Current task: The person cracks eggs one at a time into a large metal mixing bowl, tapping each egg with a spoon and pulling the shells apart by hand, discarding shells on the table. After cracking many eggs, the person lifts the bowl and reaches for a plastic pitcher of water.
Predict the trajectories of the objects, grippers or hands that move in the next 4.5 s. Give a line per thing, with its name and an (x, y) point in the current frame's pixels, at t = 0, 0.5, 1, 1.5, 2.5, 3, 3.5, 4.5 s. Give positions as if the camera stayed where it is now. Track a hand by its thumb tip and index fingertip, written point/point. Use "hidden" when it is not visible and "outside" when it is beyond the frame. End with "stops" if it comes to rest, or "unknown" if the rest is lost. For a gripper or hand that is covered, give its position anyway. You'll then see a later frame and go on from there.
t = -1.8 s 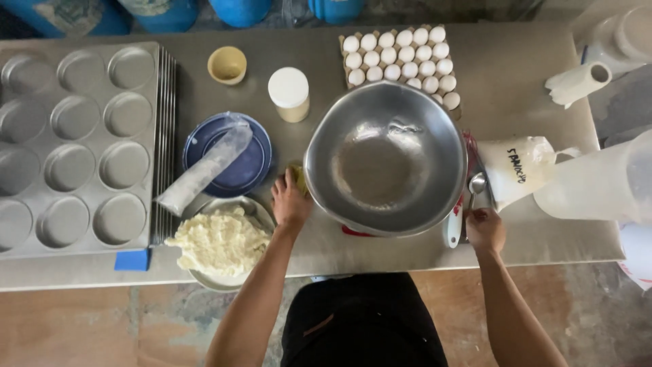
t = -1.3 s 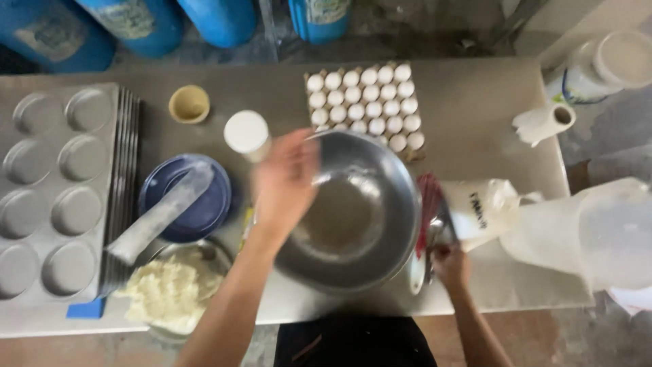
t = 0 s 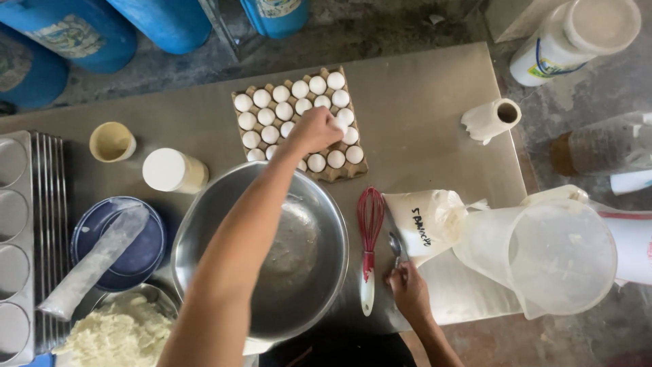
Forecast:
metal spoon: (396, 252) (385, 254) (257, 289) (251, 293) (228, 238) (236, 216) (239, 214) (384, 239)
white egg: (337, 124) (241, 223) (217, 278) (220, 281) (226, 286) (237, 268) (241, 264) (378, 263)
white egg: (354, 154) (354, 154) (354, 154) (354, 154) (354, 154) (354, 154) (354, 154) (325, 155)
left hand: (344, 129)/(336, 120) (233, 237)/(240, 208) (205, 288)/(217, 260) (206, 292)/(222, 264) (229, 286)/(241, 267) (231, 272)/(246, 255) (239, 280)/(247, 257) (350, 155)/(346, 150)
right hand: (393, 273)/(396, 272) (394, 287)/(377, 276) (265, 340)/(264, 321) (266, 342)/(263, 332) (230, 297)/(252, 291) (254, 271)/(265, 264) (257, 269)/(263, 255) (367, 267)/(383, 250)

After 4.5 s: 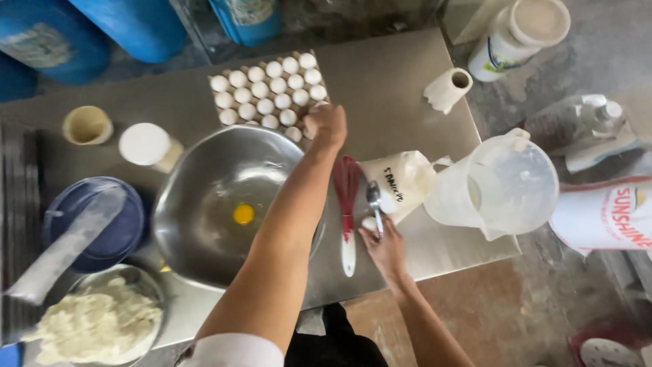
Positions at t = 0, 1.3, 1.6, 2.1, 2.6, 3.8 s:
metal spoon: (375, 202) (356, 110) (354, 116) (283, 214) (231, 183) (252, 167)
white egg: (371, 224) (340, 133) (325, 131) stops
white egg: (315, 126) (218, 210) (228, 227) (235, 214) (230, 217) (252, 210)
left hand: (338, 124)/(335, 120) (211, 228)/(210, 203) (214, 235)/(218, 215) (225, 223)/(231, 204) (222, 225)/(226, 204) (242, 221)/(253, 202)
right hand: (361, 229)/(375, 212) (336, 138)/(350, 131) (349, 147)/(341, 155) (277, 259)/(276, 253) (247, 222)/(251, 226) (264, 219)/(270, 210)

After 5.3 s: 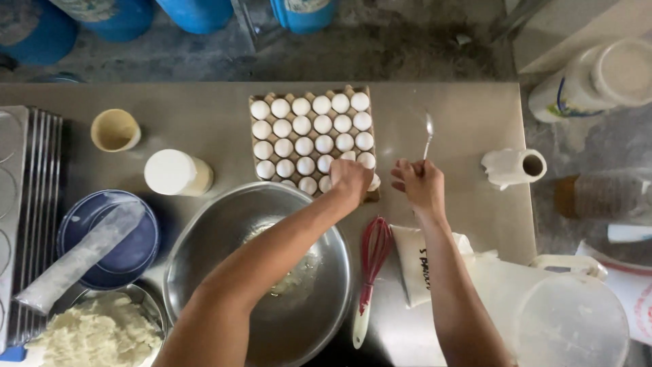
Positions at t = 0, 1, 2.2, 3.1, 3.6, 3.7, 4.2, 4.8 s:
metal spoon: (429, 135) (330, 302) (275, 235) (332, 225) (380, 148) (381, 140) (424, 188) (345, 258)
white egg: hidden (248, 277) (271, 291) (298, 280) (366, 184) (361, 186) (357, 190) (357, 190)
white egg: (325, 164) (325, 164) (325, 164) (325, 164) (332, 165) (334, 165) (339, 166) (301, 230)
left hand: (357, 194)/(358, 188) (250, 293)/(256, 258) (269, 296)/(283, 274) (305, 302)/(299, 263) (343, 152)/(342, 153) (348, 154)/(349, 153) (348, 168)/(346, 165) (290, 245)/(295, 221)
right hand: (406, 160)/(405, 170) (308, 350)/(309, 337) (285, 296)/(304, 293) (313, 268)/(323, 268) (361, 181)/(372, 181) (364, 178)/(377, 183) (413, 213)/(401, 222) (334, 291)/(334, 288)

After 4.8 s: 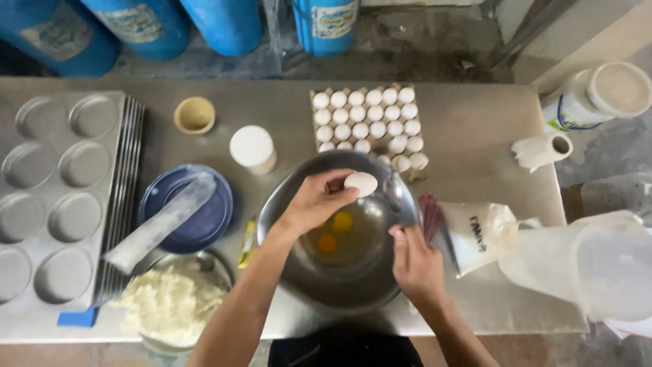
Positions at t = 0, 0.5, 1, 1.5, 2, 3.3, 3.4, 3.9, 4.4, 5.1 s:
metal spoon: (404, 204) (377, 215) (364, 182) (362, 184) (351, 198) (439, 121) (442, 128) (408, 169) (362, 225) (366, 191)
white egg: (361, 185) (343, 220) (348, 226) (353, 226) (353, 226) (379, 144) stops
white egg: (378, 129) (378, 129) (378, 129) (378, 129) (378, 129) (374, 121) (374, 123) (368, 145) (337, 223) (360, 243)
left hand: (356, 194)/(356, 176) (337, 237)/(339, 213) (352, 235)/(356, 220) (351, 239)/(360, 217) (339, 240)/(353, 219) (371, 128)/(375, 122) (368, 129)/(372, 126) (363, 159)/(360, 140) (339, 231)/(339, 202) (359, 235)/(362, 220)
right hand: (398, 233)/(394, 233) (369, 255)/(367, 256) (354, 233)/(360, 216) (365, 233)/(372, 220) (369, 236)/(373, 225) (421, 147)/(418, 155) (426, 152)/(425, 162) (419, 209)/(410, 216) (368, 265)/(366, 264) (364, 244)/(365, 222)

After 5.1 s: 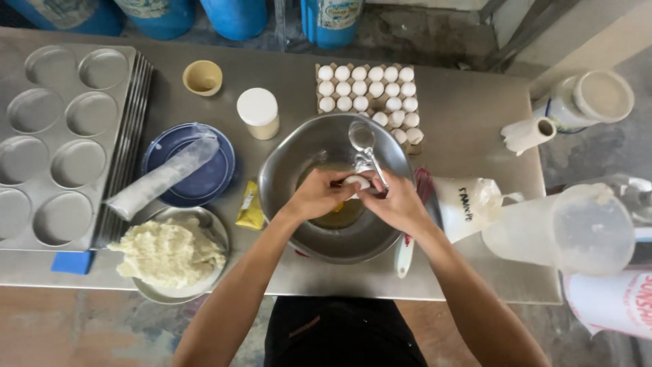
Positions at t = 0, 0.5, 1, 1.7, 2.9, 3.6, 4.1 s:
metal spoon: (366, 146) (366, 144) (374, 143) (420, 67) (417, 171) (366, 131) (358, 140)
white egg: (357, 185) (359, 183) (353, 178) (395, 99) (381, 103) stops
white egg: (361, 103) (361, 103) (361, 103) (359, 100) (352, 150) (352, 174) (353, 179)
left hand: (356, 188)/(359, 177) (355, 187)/(361, 172) (359, 192)/(359, 171) (365, 98)/(366, 98) (350, 164)/(349, 139) (353, 180)/(357, 165) (349, 184)/(358, 169)
right hand: (360, 195)/(362, 177) (373, 196)/(378, 184) (363, 185)/(363, 177) (390, 97)/(403, 107) (396, 200)/(390, 198) (358, 183)/(379, 183) (360, 191)/(376, 184)

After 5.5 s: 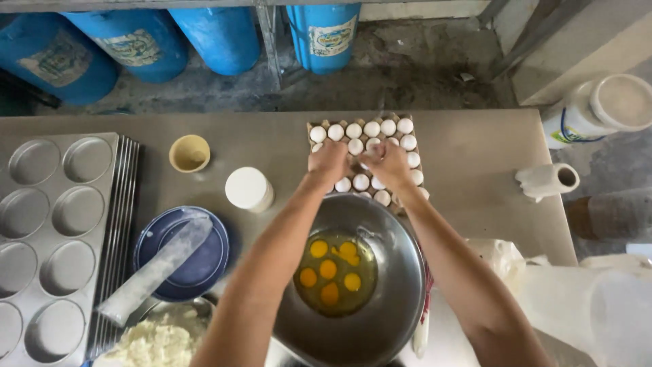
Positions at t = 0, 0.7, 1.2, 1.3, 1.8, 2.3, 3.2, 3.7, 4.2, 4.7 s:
metal spoon: (385, 127) (400, 189) (373, 255) (421, 292) (357, 248) (349, 238) (396, 148) (344, 132) (363, 192) (388, 272)
white egg: (369, 156) (357, 165) stops
white egg: (336, 163) (341, 176) (337, 257) (333, 267) (340, 300) (345, 292) (365, 204) (337, 168) stops
white egg: (321, 168) (321, 168) (321, 168) (321, 168) (321, 168) (321, 168) (321, 168) (318, 171) (320, 165) (327, 227)
left hand: (346, 163)/(342, 159) (342, 183)/(332, 170) (337, 261)/(333, 234) (335, 271)/(331, 241) (341, 294)/(340, 262) (344, 289)/(348, 263) (372, 221)/(371, 173) (329, 178)/(325, 166) (325, 167)/(317, 163) (326, 242)/(322, 213)
right hand: (359, 156)/(373, 158) (408, 226)/(403, 236) (378, 301)/(374, 294) (388, 319)/(389, 314) (353, 299)/(358, 276) (359, 293)/(379, 288) (377, 203)/(395, 213) (335, 167)/(352, 164) (373, 348)/(350, 337) (396, 319)/(392, 327)

